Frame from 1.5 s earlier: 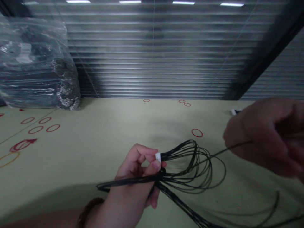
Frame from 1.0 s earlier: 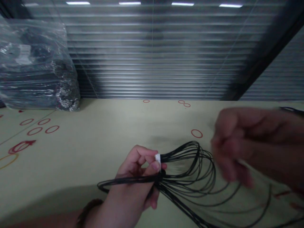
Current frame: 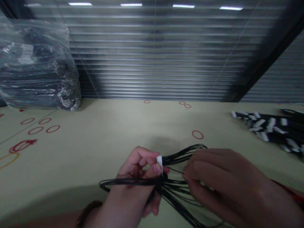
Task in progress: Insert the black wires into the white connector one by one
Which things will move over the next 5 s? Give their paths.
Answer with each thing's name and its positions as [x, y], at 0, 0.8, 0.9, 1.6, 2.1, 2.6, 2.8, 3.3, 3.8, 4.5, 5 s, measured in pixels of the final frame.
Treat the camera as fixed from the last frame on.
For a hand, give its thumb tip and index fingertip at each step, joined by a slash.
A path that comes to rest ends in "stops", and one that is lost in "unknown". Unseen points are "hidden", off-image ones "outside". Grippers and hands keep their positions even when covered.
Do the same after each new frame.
black wire bundle with white connector: [164, 179] [164, 178] [165, 179] [165, 181] [167, 182] [167, 180] [165, 181] [165, 180] [167, 185] [166, 184] [163, 181]
left hand: [162, 160]/[158, 165] [162, 161]/[158, 166] [166, 162]/[160, 167] [169, 163]/[160, 169] [170, 161]/[160, 168] [167, 161]/[159, 168] [164, 163]/[161, 167] [164, 163]/[160, 168] [165, 166]/[161, 172] [165, 163]/[156, 169] [164, 160]/[155, 163]
right hand: [190, 176]/[193, 190] [181, 182]/[179, 192] [175, 188]/[171, 198] [179, 184]/[177, 195] unknown

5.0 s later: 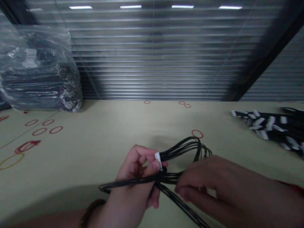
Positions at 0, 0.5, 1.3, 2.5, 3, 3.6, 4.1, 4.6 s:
left hand: [164, 156]/[156, 160] [161, 164]/[157, 164] [161, 166]/[160, 165] [164, 155]/[157, 162] [165, 155]/[159, 161] [165, 158]/[160, 164] [167, 160]/[161, 166] [164, 154]/[158, 158]

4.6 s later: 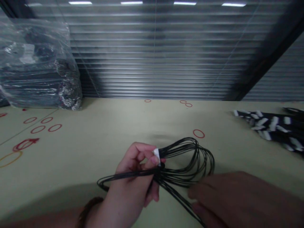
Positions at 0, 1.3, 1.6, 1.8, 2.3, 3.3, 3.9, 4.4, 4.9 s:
black wire bundle with white connector: [162, 170] [164, 171] [163, 173] [164, 177] [164, 179] [161, 169] [163, 174] [165, 177] [165, 178]
left hand: [163, 154]/[157, 158] [164, 153]/[155, 156] [163, 154]/[155, 158] [163, 159]/[157, 162] [169, 162]/[160, 167] [162, 154]/[156, 156] [164, 161]/[156, 160] [162, 160]/[157, 163] [160, 165]/[158, 162]

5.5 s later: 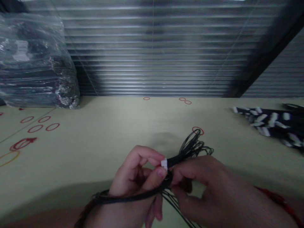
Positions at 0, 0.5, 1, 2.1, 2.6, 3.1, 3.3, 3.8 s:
black wire bundle with white connector: [168, 179] [167, 178] [166, 176] [166, 183] [165, 172] [166, 174] stops
left hand: [165, 164]/[159, 165] [165, 158]/[157, 161] [164, 156]/[158, 160] [165, 162]/[162, 164] [163, 155]/[158, 156] [163, 157]/[155, 158] [161, 156]/[155, 157] [162, 158]/[156, 155]

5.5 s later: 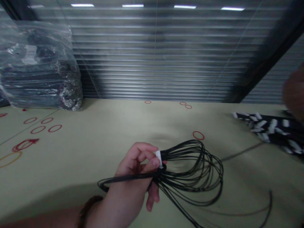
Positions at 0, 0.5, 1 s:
black wire bundle with white connector: [163, 171] [163, 178] [163, 178]

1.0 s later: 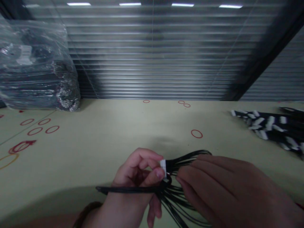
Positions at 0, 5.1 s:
black wire bundle with white connector: [166, 184] [158, 175]
left hand: [163, 164]/[160, 165] [154, 155]/[152, 157]

